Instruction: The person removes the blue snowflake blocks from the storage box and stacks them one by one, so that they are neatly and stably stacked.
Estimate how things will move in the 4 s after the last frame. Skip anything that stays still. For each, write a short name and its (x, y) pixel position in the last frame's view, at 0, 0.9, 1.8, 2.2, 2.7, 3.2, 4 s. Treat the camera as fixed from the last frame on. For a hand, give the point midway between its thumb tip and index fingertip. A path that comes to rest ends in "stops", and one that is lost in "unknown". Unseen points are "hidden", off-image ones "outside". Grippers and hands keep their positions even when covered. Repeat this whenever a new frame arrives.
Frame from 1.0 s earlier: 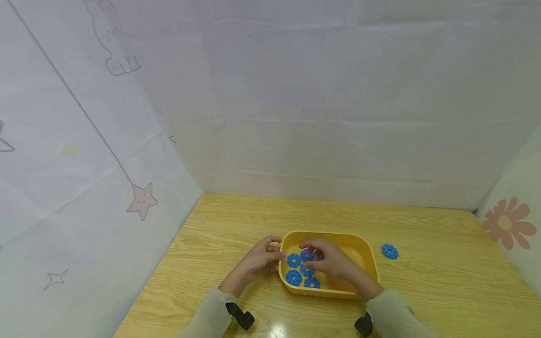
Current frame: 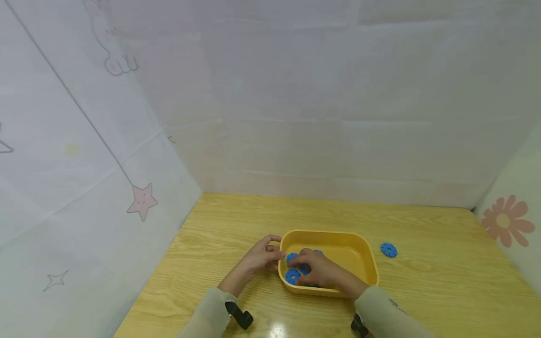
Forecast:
blue snowflake block: (292, 277) (293, 277) (314, 254) (336, 242) (367, 238) (385, 238) (390, 245)
right hand: (284, 274) (284, 278) (304, 255) (328, 245) (359, 239) (378, 238) (382, 246)

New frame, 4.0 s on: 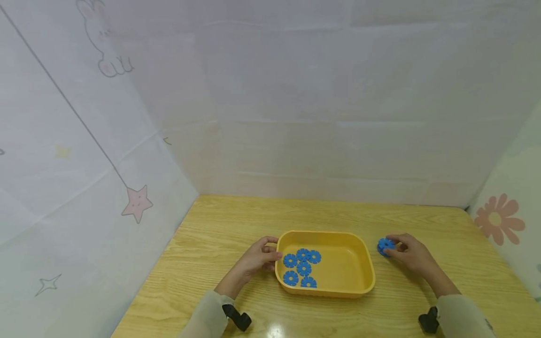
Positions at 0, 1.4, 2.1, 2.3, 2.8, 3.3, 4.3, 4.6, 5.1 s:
right hand: (378, 245) (377, 248) (357, 232) (344, 233) (314, 243) (296, 255) (281, 277) stops

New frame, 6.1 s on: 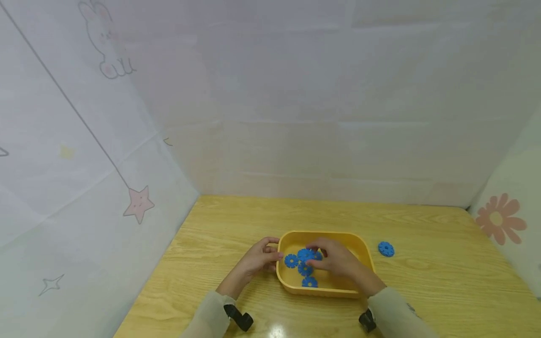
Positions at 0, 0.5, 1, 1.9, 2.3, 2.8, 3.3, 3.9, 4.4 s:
blue snowflake block: (309, 256) (333, 247) (357, 243) (387, 246) stops
right hand: (299, 257) (324, 248) (350, 245) (379, 248) stops

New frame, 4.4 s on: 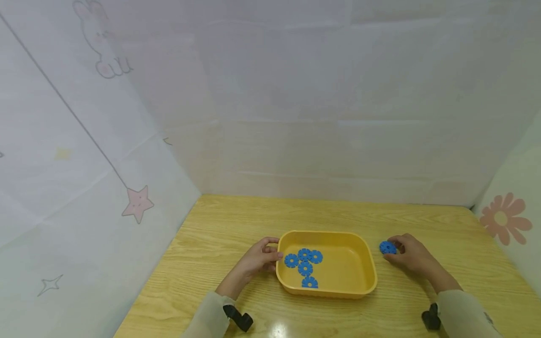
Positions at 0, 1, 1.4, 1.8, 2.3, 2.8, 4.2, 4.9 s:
right hand: (379, 250) (362, 238) (360, 236) (352, 235) (329, 238) (306, 247) (284, 263) (286, 255)

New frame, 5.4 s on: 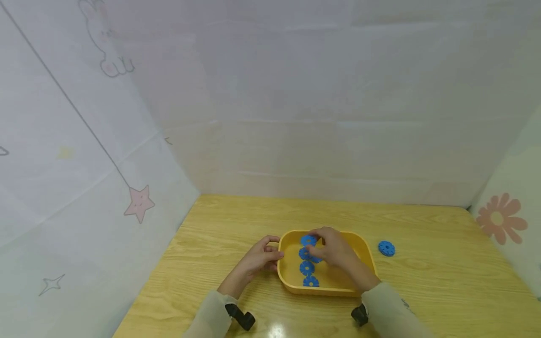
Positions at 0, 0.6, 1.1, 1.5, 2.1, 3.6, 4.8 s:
blue snowflake block: (309, 240) (339, 237) (358, 237) (372, 237) (388, 240) (388, 246) (388, 247)
right hand: (300, 243) (330, 239) (350, 239) (364, 239) (379, 242) (380, 249) (336, 238)

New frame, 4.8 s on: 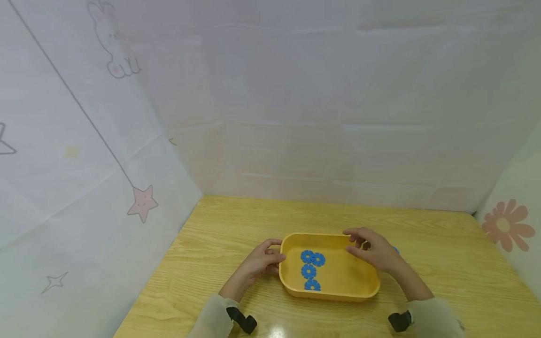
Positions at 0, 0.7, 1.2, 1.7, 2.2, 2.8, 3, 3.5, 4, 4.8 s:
blue snowflake block: (312, 286) (312, 286) (312, 286) (312, 286) (313, 285) (316, 285) (318, 284) (318, 282) (320, 279) (340, 256)
right hand: (338, 241) (310, 259) (306, 277) (307, 287) (307, 287) (307, 286) (308, 286) (309, 285) (312, 280) (333, 258)

